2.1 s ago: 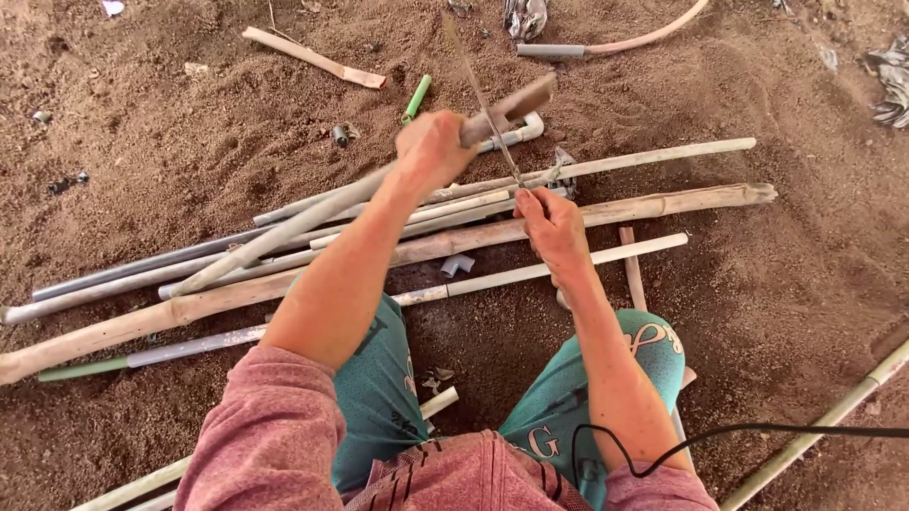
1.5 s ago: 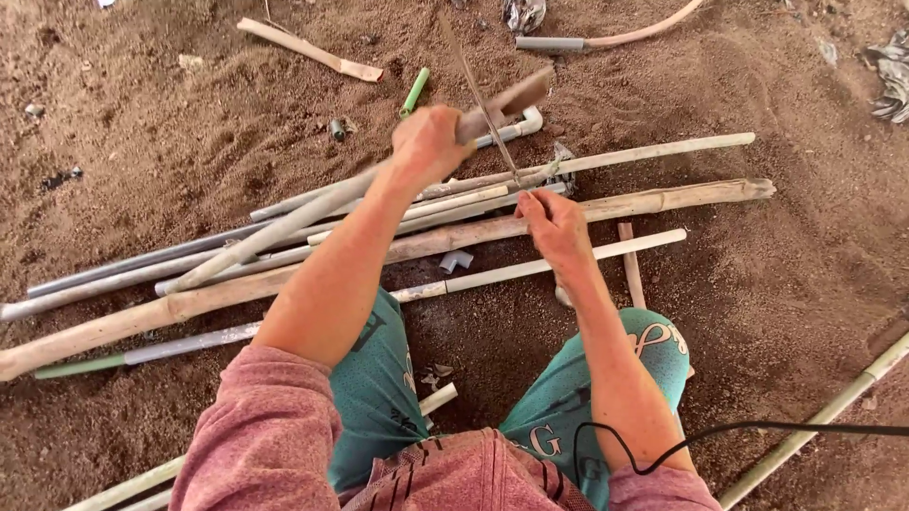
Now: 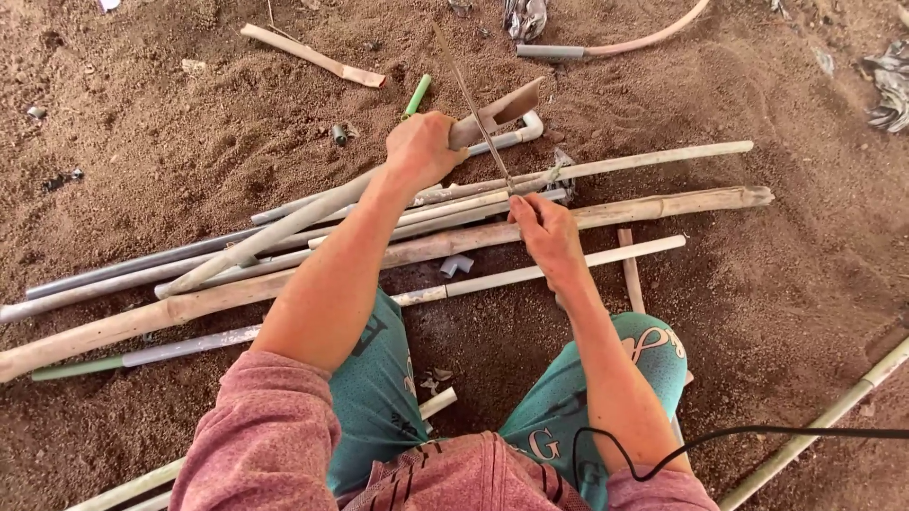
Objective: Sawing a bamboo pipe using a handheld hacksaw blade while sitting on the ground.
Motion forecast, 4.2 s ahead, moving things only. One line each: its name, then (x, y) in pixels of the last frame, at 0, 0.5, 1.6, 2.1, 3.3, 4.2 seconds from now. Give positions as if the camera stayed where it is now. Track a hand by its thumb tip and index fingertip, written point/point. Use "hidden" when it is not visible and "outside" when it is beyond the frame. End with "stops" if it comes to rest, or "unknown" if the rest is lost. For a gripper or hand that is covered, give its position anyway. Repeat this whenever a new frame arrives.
grey pipe with a slanted open end: (357, 189) (342, 185) (352, 193) (332, 174) (338, 182) (340, 187)
left hand: (459, 154)/(450, 149) (449, 138)/(440, 135) (463, 159)/(449, 152) (436, 119)/(427, 127) (442, 135)/(434, 140) (442, 143)/(431, 146)

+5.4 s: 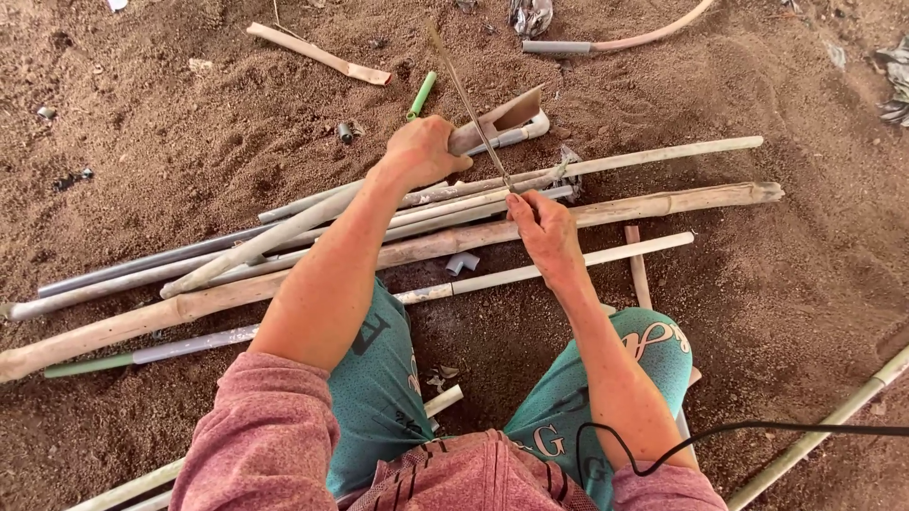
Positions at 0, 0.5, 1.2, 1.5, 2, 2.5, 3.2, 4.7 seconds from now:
grey pipe with a slanted open end: (351, 193) (357, 194) (366, 192) (353, 193) (317, 183) (318, 198) (305, 197) (305, 183)
thin metal hacksaw: (479, 128) (480, 125) (485, 121) (480, 121) (461, 135) (459, 128) (450, 128) (451, 141)
left hand: (466, 167)/(455, 161) (462, 159)/(450, 155) (470, 155)/(458, 149) (463, 158)/(457, 157) (429, 123)/(419, 137) (428, 144)/(420, 142) (420, 152)/(406, 151) (406, 136)/(395, 132)
right hand: (511, 195)/(509, 223) (514, 194)/(512, 222) (516, 192)/(513, 219) (512, 195)/(507, 218) (494, 204)/(490, 217) (487, 199)/(485, 215) (482, 203)/(482, 218) (487, 203)/(481, 227)

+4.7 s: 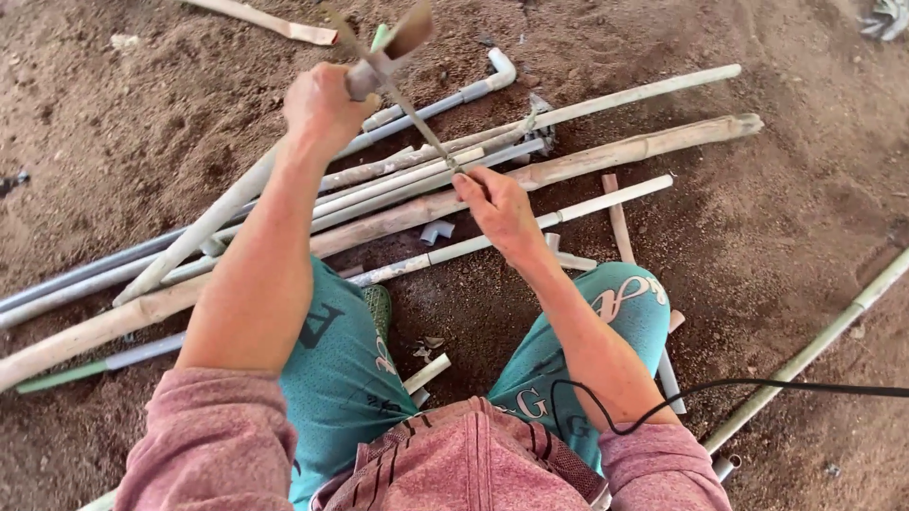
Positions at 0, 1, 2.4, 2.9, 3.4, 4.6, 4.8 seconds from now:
grey pipe with a slanted open end: (266, 169) (291, 174) (286, 162) (303, 168) (299, 171) (281, 165) (294, 173)
thin metal hacksaw: (408, 109) (419, 112) (419, 101) (425, 98) (425, 102) stops
left hand: (367, 107)/(356, 104) (396, 117)/(381, 115) (390, 104)/(378, 104) (402, 112)/(392, 116) (405, 119)/(391, 123) (379, 101)/(367, 104) (388, 110)/(374, 121)

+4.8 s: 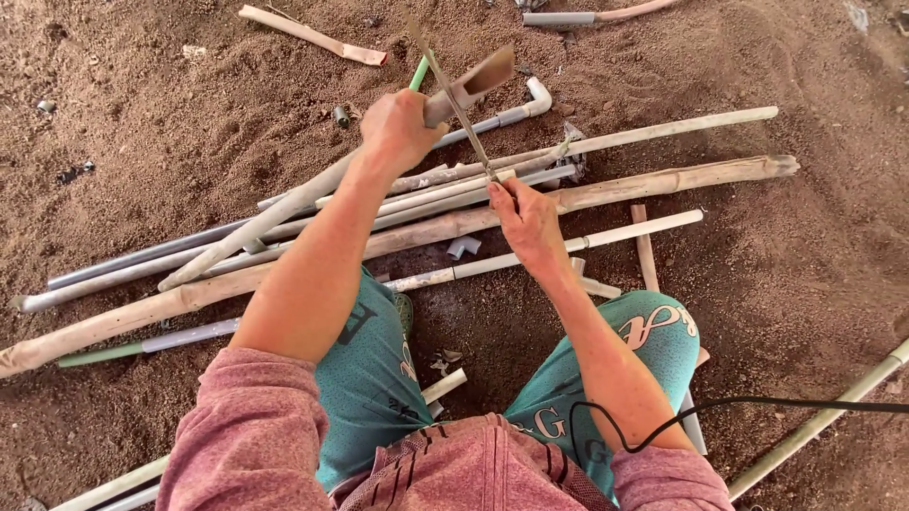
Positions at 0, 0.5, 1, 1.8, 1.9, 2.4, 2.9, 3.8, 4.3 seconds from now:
left hand: (427, 123)/(413, 132) (447, 127)/(430, 132) (432, 116)/(418, 126) (428, 115)/(419, 120) (434, 119)/(422, 125) (445, 137)/(433, 139) (437, 129)/(424, 130) stops

